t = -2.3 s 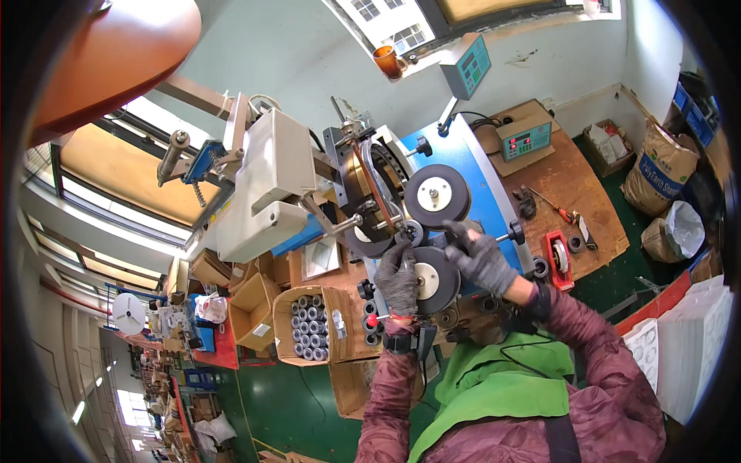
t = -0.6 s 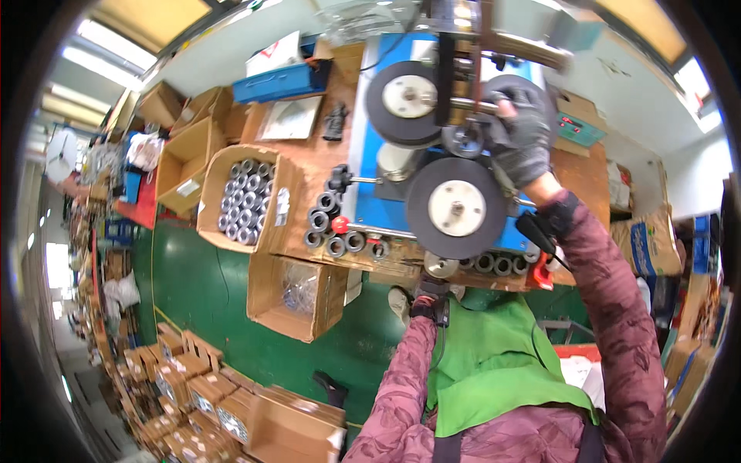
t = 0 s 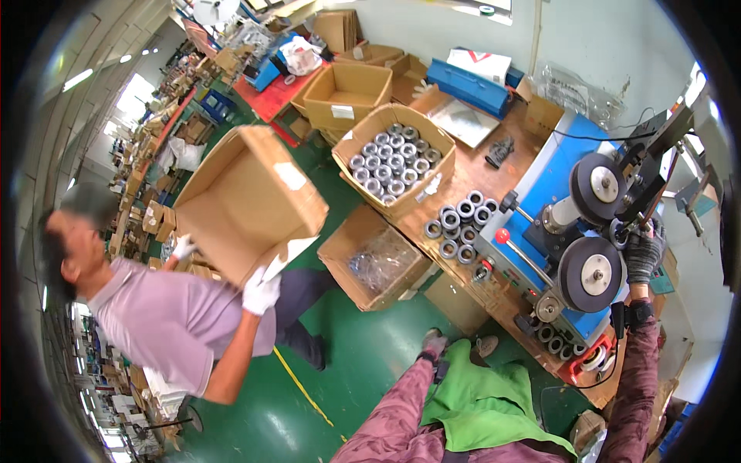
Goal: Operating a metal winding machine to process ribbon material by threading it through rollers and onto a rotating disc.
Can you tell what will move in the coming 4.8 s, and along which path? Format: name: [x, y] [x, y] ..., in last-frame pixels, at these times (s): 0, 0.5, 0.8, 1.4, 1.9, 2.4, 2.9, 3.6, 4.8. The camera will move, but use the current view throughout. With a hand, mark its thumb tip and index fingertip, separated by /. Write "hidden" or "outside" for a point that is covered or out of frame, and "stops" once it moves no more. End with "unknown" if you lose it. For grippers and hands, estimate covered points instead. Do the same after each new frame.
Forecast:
left hand: [445, 337]/[440, 338] [378, 335]/[377, 335] [370, 325]/[374, 327] [406, 320]/[408, 324] [398, 331]/[398, 331] [406, 328]/[407, 330] [406, 329]/[406, 331] [408, 330]/[408, 331] [409, 339]/[404, 341]
right hand: [637, 228]/[641, 216] [629, 234]/[637, 228] [616, 222]/[622, 216] [619, 225]/[625, 224] [619, 225]/[623, 221] [618, 227]/[623, 222] [617, 226]/[624, 223] [618, 226]/[623, 225] [690, 186]/[690, 181]

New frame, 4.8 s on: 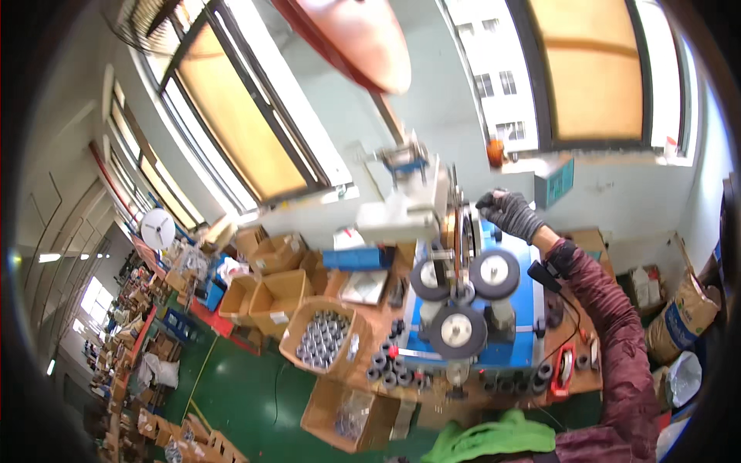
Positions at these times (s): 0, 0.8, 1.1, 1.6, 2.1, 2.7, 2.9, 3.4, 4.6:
tape-wrapped metal ring core: [424, 381] [424, 381] [424, 381] [424, 381] [424, 381] [418, 383] [406, 413] [297, 417] [303, 411]
small dark snips: hidden hidden hidden hidden [460, 425] [482, 424] [453, 423] [323, 417] [309, 409]
left hand: [405, 459]/[403, 461] [397, 414]/[402, 417] [387, 446]/[393, 449] [402, 416]/[414, 406] [443, 420]/[454, 415] [426, 387]/[425, 379] [407, 413]/[408, 408] [306, 426]/[306, 413] [313, 420]/[311, 407]
right hand: [483, 211]/[483, 207] outside outside [461, 408]/[453, 392] [467, 429]/[462, 429] [484, 428]/[480, 429] [454, 425]/[455, 429] [321, 412]/[328, 424] [308, 405]/[315, 413]

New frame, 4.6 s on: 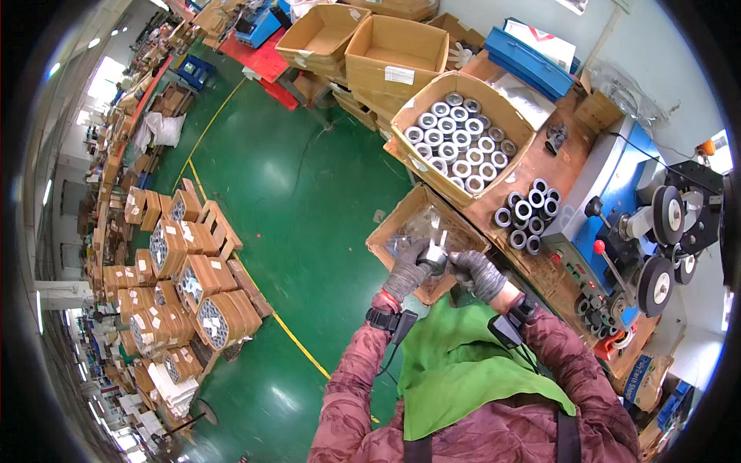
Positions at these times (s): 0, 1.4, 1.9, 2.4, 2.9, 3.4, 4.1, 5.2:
tape-wrapped metal ring core: [434, 256] [436, 263] [417, 248] [426, 258] [423, 258] [419, 269] [436, 272] [506, 299]
small dark snips: [453, 259] hidden [446, 258] [445, 262] [454, 263] [457, 231] [452, 266] [520, 297]
left hand: [429, 266]/[434, 244] [443, 258]/[445, 250] [413, 250]/[417, 245] [428, 261]/[429, 253] [422, 261]/[421, 253] [425, 267]/[429, 264] [416, 260]/[416, 255] [466, 287]/[466, 285]
right hand: [455, 253]/[458, 269] [443, 259]/[441, 247] [453, 266]/[449, 260] [448, 254]/[448, 271] [454, 257]/[458, 273] [460, 235]/[460, 248] [445, 271]/[453, 272] [509, 301]/[506, 311]

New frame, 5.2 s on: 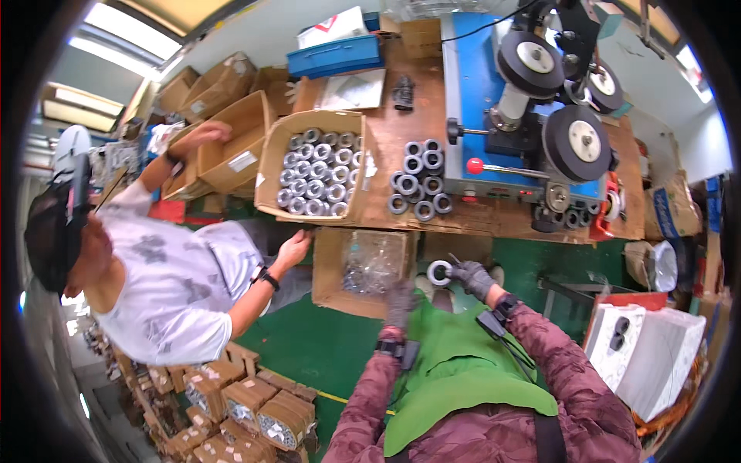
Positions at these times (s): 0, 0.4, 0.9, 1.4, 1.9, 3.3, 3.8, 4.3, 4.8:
tape-wrapped metal ring core: [440, 273] [451, 284] [361, 242] [418, 300] [430, 294] [457, 224] [471, 215] stops
small dark snips: [455, 260] [494, 255] [506, 219] hidden hidden hidden hidden hidden hidden
grey work glove: hidden hidden hidden hidden hidden hidden [496, 278] [534, 252] [499, 314]
left hand: [407, 285]/[407, 282] [452, 283]/[452, 280] [366, 244]/[367, 238] [423, 300]/[419, 295] [439, 294]/[432, 287] [461, 223]/[451, 220] [496, 259]/[505, 255] [490, 397]/[501, 382] unknown
right hand: [446, 272]/[453, 281] [491, 252]/[488, 265] [503, 222]/[502, 223] [487, 241]/[487, 241] [576, 251]/[572, 245] [596, 314]/[594, 311] [540, 255]/[530, 258] [540, 214]/[539, 219] [508, 276]/[510, 282]

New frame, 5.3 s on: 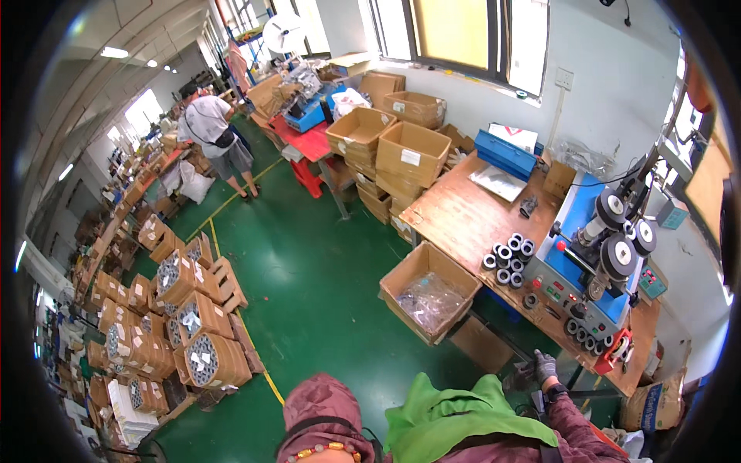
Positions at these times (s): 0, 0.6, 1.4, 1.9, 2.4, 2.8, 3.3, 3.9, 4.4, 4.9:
grey work glove: [521, 375] [527, 384] [530, 367] [533, 348] [537, 347] [541, 349] [552, 326] [564, 313] [566, 305] hidden
right hand: [536, 352]/[536, 360] [542, 359]/[540, 367] [553, 376]/[545, 379] [571, 328]/[561, 334] [570, 338]/[569, 342] [536, 354]/[542, 355] [546, 349]/[549, 348] [554, 339]/[557, 337] [555, 339]/[559, 335] [560, 324]/[565, 320]

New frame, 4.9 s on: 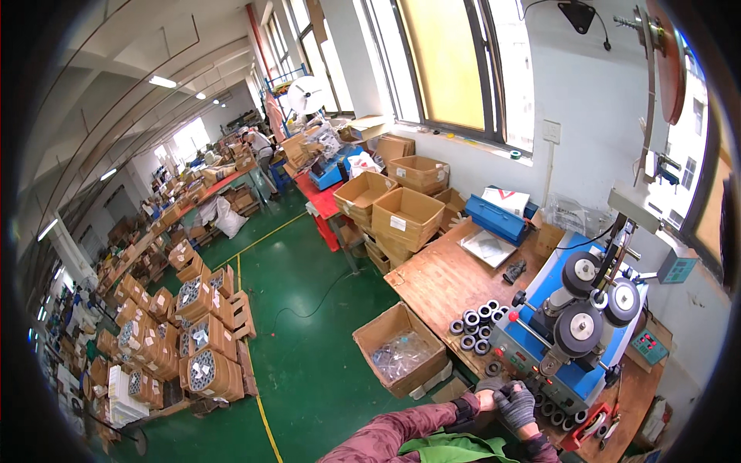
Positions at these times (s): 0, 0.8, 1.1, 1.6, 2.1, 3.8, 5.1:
left hand: [511, 398]/[512, 393] [501, 375]/[502, 381] [508, 387]/[512, 391] [435, 389]/[434, 395] [423, 364]/[421, 373] [454, 396]/[451, 397] [462, 379]/[460, 385]
right hand: [498, 396]/[506, 392] [483, 415]/[491, 407] [483, 427]/[485, 421] [517, 455]/[518, 453] outside outside outside

